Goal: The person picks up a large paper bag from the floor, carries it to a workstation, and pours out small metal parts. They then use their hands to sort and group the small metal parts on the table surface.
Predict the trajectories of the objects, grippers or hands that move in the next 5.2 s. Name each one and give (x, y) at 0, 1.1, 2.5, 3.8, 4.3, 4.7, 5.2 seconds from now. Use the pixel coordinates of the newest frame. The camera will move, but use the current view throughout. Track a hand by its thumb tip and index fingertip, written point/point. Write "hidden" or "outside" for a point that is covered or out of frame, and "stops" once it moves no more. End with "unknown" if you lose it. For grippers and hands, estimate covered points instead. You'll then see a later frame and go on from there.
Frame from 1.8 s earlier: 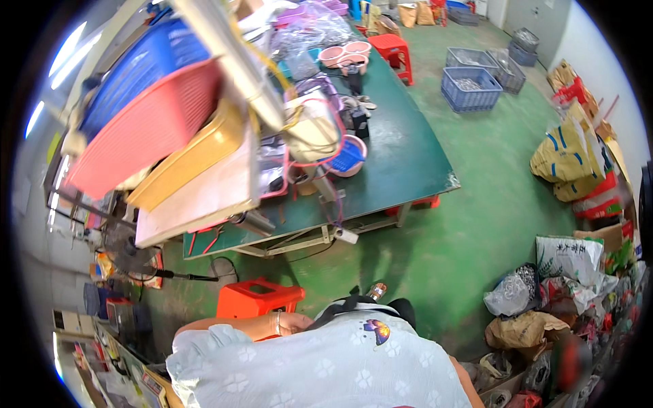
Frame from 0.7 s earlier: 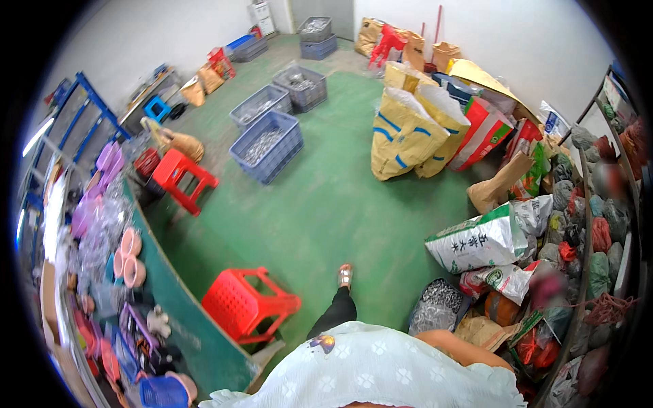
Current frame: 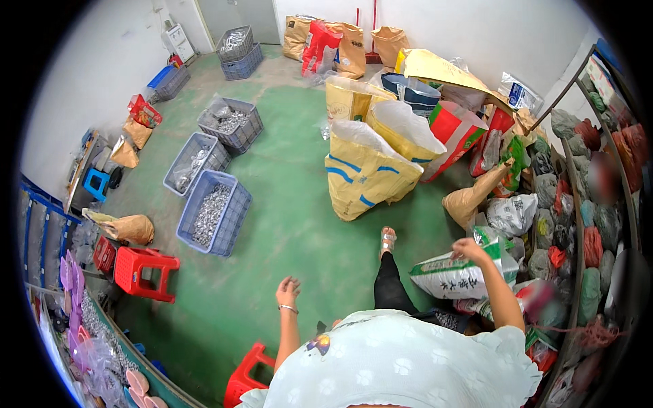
large brown paper bag with white lining: (449, 73) (440, 71) (425, 43) (333, 315) (393, 365) outside outside
right hand: (453, 245)/(451, 250) (440, 86)/(439, 94) (402, 83)/(398, 75) (228, 239)/(228, 244) (359, 374)/(356, 367) outside outside

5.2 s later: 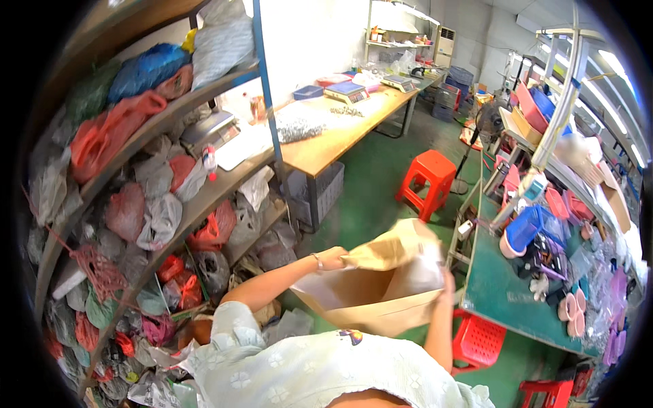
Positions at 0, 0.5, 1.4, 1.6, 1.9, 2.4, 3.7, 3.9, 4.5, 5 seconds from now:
large brown paper bag with white lining: (377, 280) (412, 192) (421, 149) (423, 150) (419, 134) (425, 143) (425, 135) (429, 138) (424, 148) (419, 145)
left hand: (350, 270)/(358, 264) (369, 172)/(376, 170) (412, 148)/(412, 136) (414, 138)/(412, 144) (408, 127)/(407, 135) (411, 131)/(412, 137) (413, 124)/(416, 122) (416, 121)/(419, 120) (391, 130)/(389, 125) (409, 133)/(403, 137)
right hand: (441, 269)/(433, 267) (433, 190)/(436, 192) (439, 139)/(435, 140) (440, 134)/(438, 137) (438, 122)/(449, 121) (448, 152)/(451, 152) (447, 136)/(461, 137) (447, 150)/(456, 154) (453, 146)/(449, 147) (453, 142)/(463, 142)

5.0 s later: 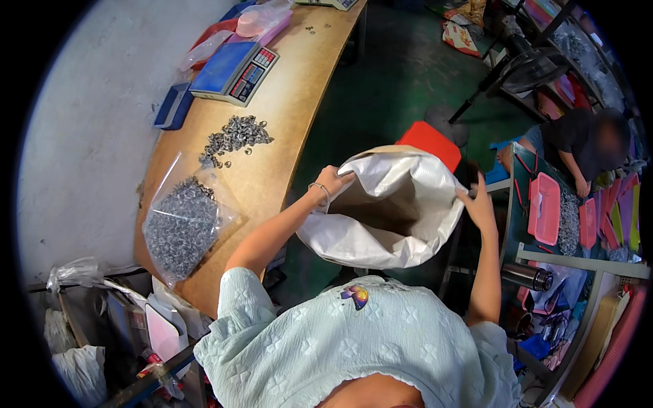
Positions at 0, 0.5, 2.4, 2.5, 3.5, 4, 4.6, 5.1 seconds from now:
large brown paper bag with white lining: (383, 209) (377, 205) (373, 221) (373, 227) (401, 191) (387, 190) (361, 195) (345, 202)
left hand: (357, 176)/(347, 180) (314, 176)/(318, 180) (349, 206)/(345, 176) (352, 205)/(346, 183) (319, 153)/(333, 154) (353, 195)/(355, 191) (314, 170)/(305, 157) (312, 224)/(300, 221)
right hand: (457, 193)/(477, 176) (463, 213)/(461, 207) (441, 216)/(433, 201) (442, 214)/(433, 200) (484, 223)/(473, 212) (445, 227)/(449, 219) (412, 223)/(416, 220) (387, 225)/(391, 223)

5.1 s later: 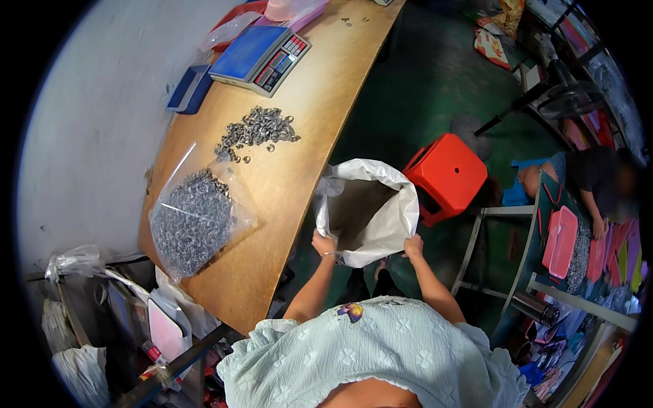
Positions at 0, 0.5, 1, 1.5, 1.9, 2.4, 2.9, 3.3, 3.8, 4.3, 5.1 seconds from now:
large brown paper bag with white lining: (366, 211) (358, 213) (351, 210) (350, 216) (341, 219) (347, 216) (350, 235) (373, 246) (363, 246) (353, 242) (322, 255)
left hand: (329, 231)/(317, 226) (309, 238)/(307, 243) (305, 238)/(308, 245) (331, 245)/(321, 248) (308, 255)/(302, 265) (328, 240)/(326, 246) (342, 289)/(347, 292) (363, 271)/(351, 271) (342, 265)/(357, 260) (316, 291)/(321, 278) (343, 264)/(347, 292)
right hand: (407, 239)/(410, 237) (404, 204)/(417, 189) (375, 192)/(386, 174) (361, 185)/(359, 161) (360, 180)/(363, 175) (360, 180)/(345, 163) (375, 172)/(375, 170) (379, 185)/(373, 187) (345, 203)/(348, 209) (365, 180)/(345, 168) (346, 217)/(347, 216)

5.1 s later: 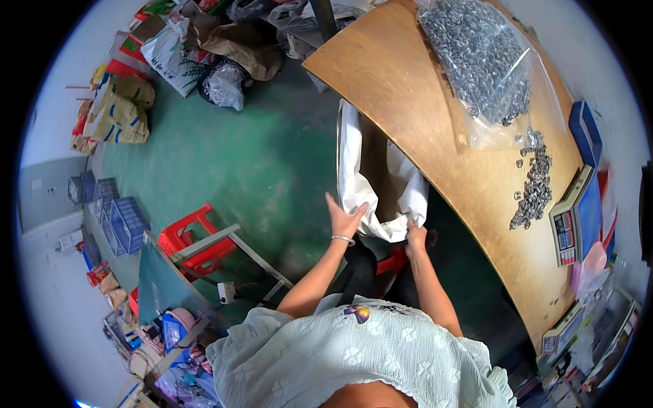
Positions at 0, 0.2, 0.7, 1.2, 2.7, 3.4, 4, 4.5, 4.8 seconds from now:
large brown paper bag with white lining: (380, 178) (376, 177) (379, 183) (369, 172) (362, 214) (349, 222) (325, 226) (346, 214) (352, 216)
left hand: (365, 204)/(326, 192) (359, 197)/(347, 200) (362, 207)/(355, 209) (367, 205)/(374, 205) (289, 263)/(305, 245) (282, 236)/(278, 230) (257, 292)/(262, 278) (244, 275)/(243, 264) (276, 276)/(281, 273)
right hand: (408, 220)/(406, 218) (407, 222)/(410, 223) (423, 216)/(433, 204) (436, 198)/(442, 191) (395, 161)/(393, 158) (370, 164)/(366, 170) (399, 153)/(393, 151) (437, 178)/(419, 187) (428, 189)/(405, 194)

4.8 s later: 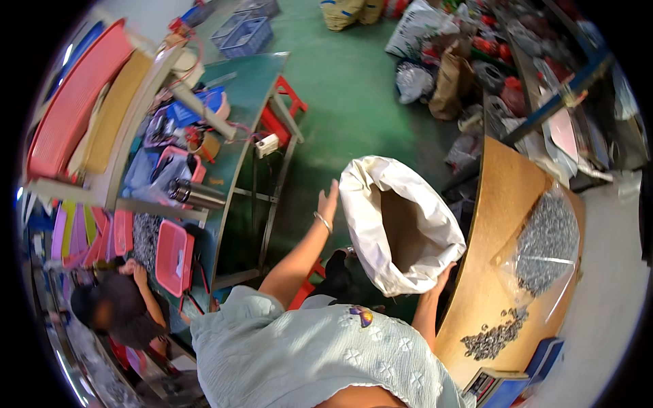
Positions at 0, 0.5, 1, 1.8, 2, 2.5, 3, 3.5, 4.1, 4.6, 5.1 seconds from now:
large brown paper bag with white lining: (400, 224) (425, 226) (436, 236) (428, 256) stops
red plastic stool: (308, 286) (308, 286) (308, 286) (367, 308) (350, 309) hidden hidden hidden hidden hidden hidden
small bunch of metal rings: hidden hidden hidden hidden hidden hidden hidden hidden hidden (471, 335) (479, 323)
left hand: (334, 181)/(323, 188) (403, 215)/(398, 201) (431, 236)/(430, 229) (330, 272)/(329, 268) (331, 274)/(325, 271) (337, 287)/(330, 283) (342, 285)/(336, 281) (358, 271)/(352, 268) (435, 333)/(447, 335) (465, 333)/(472, 336) (458, 337)/(468, 338)
right hand: (456, 264)/(440, 253) (430, 282)/(421, 270) (450, 303)/(445, 305) (380, 334)/(385, 336) (337, 352)/(333, 355) (399, 338)/(395, 339) (381, 348)/(377, 347) (357, 356)/(351, 355) (368, 370)/(368, 369) (464, 351)/(471, 355) (462, 357)/(468, 357)

